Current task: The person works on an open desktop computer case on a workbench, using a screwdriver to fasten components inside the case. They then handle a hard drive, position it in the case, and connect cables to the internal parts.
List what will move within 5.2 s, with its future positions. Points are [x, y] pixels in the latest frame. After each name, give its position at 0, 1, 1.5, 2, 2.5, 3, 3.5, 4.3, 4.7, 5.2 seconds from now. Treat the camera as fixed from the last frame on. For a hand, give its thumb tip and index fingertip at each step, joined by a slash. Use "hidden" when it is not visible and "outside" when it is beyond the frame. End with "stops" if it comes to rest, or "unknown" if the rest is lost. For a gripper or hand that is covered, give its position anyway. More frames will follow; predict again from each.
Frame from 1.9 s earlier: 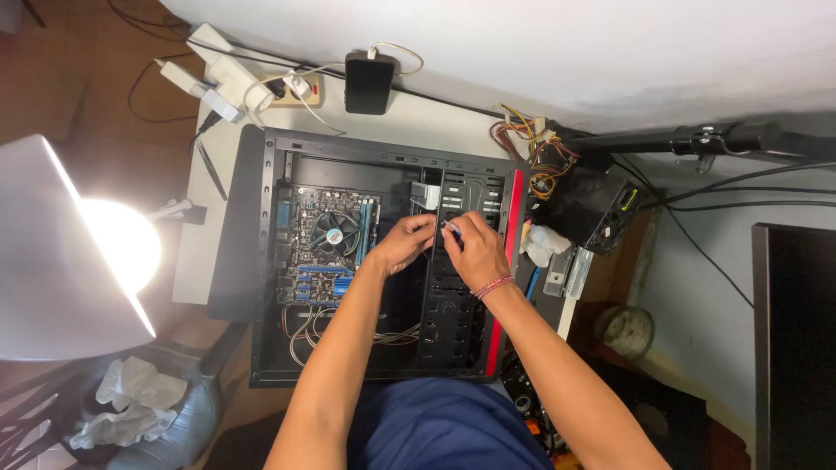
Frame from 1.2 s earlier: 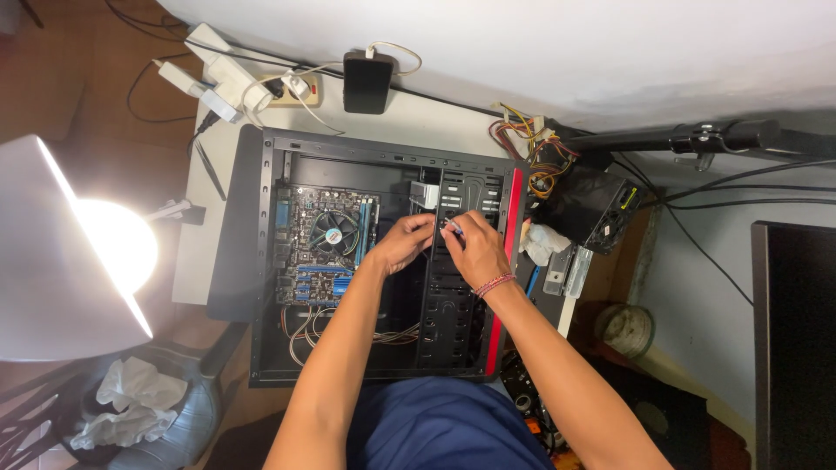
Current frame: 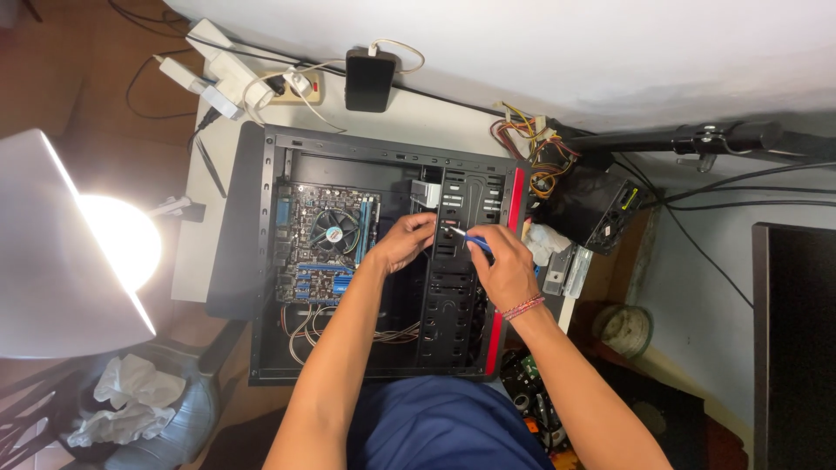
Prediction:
blue-handled screwdriver: [475, 240] [468, 243] [463, 244] [459, 238] [458, 241] [454, 235] stops
right hand: [470, 245]/[473, 231] [465, 246]/[465, 234] [459, 246]/[455, 234] [453, 239]/[462, 237] [454, 243]/[468, 235] [452, 241]/[467, 237] [456, 244]/[466, 232] [458, 244]/[468, 231] [454, 239]/[466, 226] [456, 233]/[468, 230]

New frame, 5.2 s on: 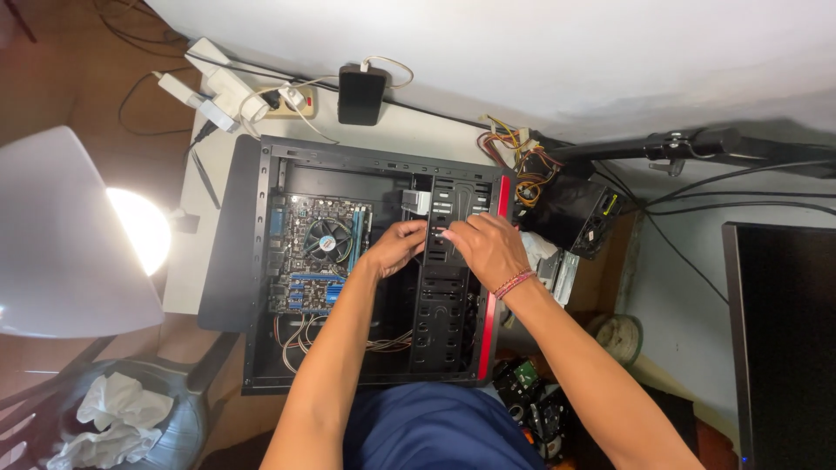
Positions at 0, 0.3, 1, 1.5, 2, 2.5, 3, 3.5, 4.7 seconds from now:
blue-handled screwdriver: [445, 234] [450, 234] [456, 236] [464, 239] [464, 230] [461, 230] stops
right hand: [447, 236]/[459, 234] [454, 241]/[455, 225] [449, 238]/[462, 233] [458, 241]/[467, 236] [472, 238]/[469, 223] [459, 235]/[466, 233] [460, 240]/[468, 235] stops

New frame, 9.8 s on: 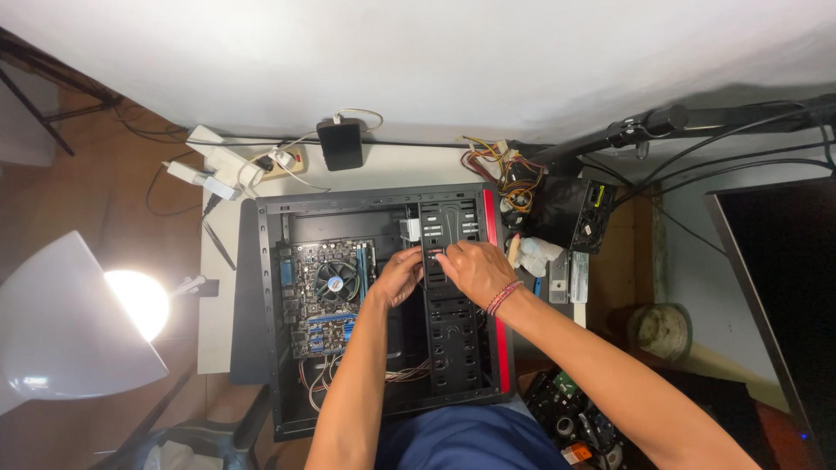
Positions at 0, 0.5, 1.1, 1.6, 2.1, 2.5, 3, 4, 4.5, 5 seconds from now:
blue-handled screwdriver: [441, 255] [443, 259] [440, 257] [445, 256] [450, 257] [456, 257] [502, 239] [498, 250] [455, 259] [451, 258]
right hand: [438, 259]/[457, 262] [444, 265]/[449, 259] [439, 262]/[452, 261] [436, 258]/[452, 261] [440, 258]/[455, 259] [452, 256]/[458, 252] [513, 237]/[511, 239] [505, 252]/[504, 247] [457, 265]/[458, 253] [452, 265]/[452, 252]

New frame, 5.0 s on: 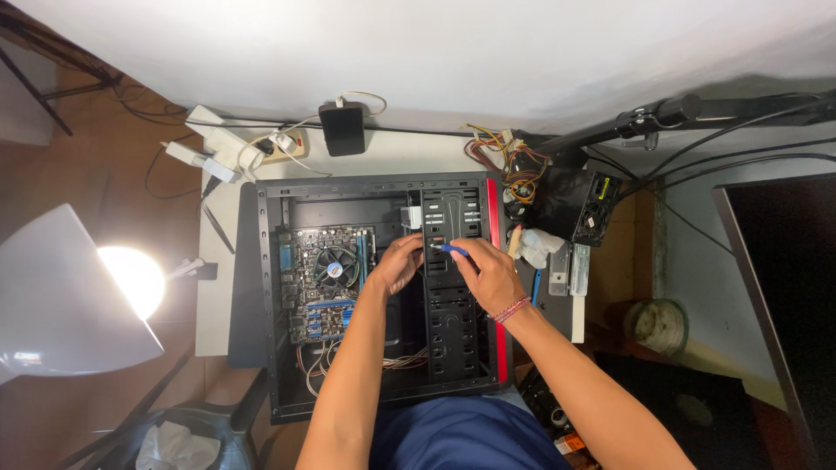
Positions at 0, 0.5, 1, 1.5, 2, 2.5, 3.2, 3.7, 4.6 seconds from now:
blue-handled screwdriver: [452, 248] [450, 248] [441, 248] [434, 246] [433, 246] [434, 247] [481, 246] [502, 251] [548, 258]
left hand: [425, 240]/[438, 238] [426, 240]/[438, 238] [425, 242]/[437, 239] [422, 241]/[432, 239] [422, 242]/[431, 240] [422, 240]/[432, 238] [419, 238]/[432, 233] [413, 226]/[427, 231] [412, 227]/[425, 231]
right hand: [453, 254]/[454, 242] [452, 256]/[453, 242] [446, 256]/[445, 245] [438, 259]/[438, 246] [431, 256]/[438, 247] [432, 252]/[440, 248] [488, 245]/[485, 243] [511, 250]/[505, 247] [559, 261]/[553, 257]

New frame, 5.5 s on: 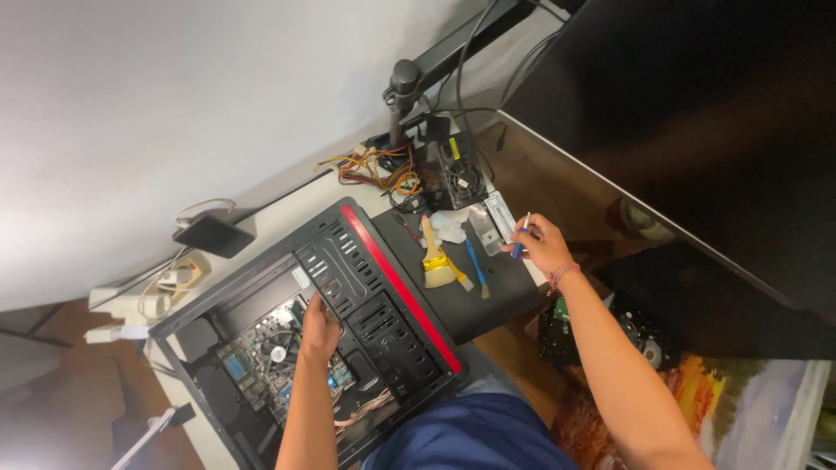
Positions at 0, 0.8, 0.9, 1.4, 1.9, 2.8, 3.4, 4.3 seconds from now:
blue-handled screwdriver: [520, 240] [501, 232] [500, 231] [498, 233] [500, 236] [392, 303] [384, 338] [360, 316]
left hand: [320, 291]/[335, 282] [321, 299]/[336, 288] [320, 301]/[335, 290] [320, 305]/[333, 296] [322, 299]/[336, 289] [348, 330]/[338, 314] [360, 342]/[359, 336] [351, 314]/[357, 315]
right hand: [515, 234]/[516, 227] [494, 238]/[503, 232] [493, 234]/[499, 227] [493, 236]/[498, 229] [497, 240]/[496, 233] [390, 307]/[385, 304] [380, 343]/[380, 340] [350, 322]/[345, 312]

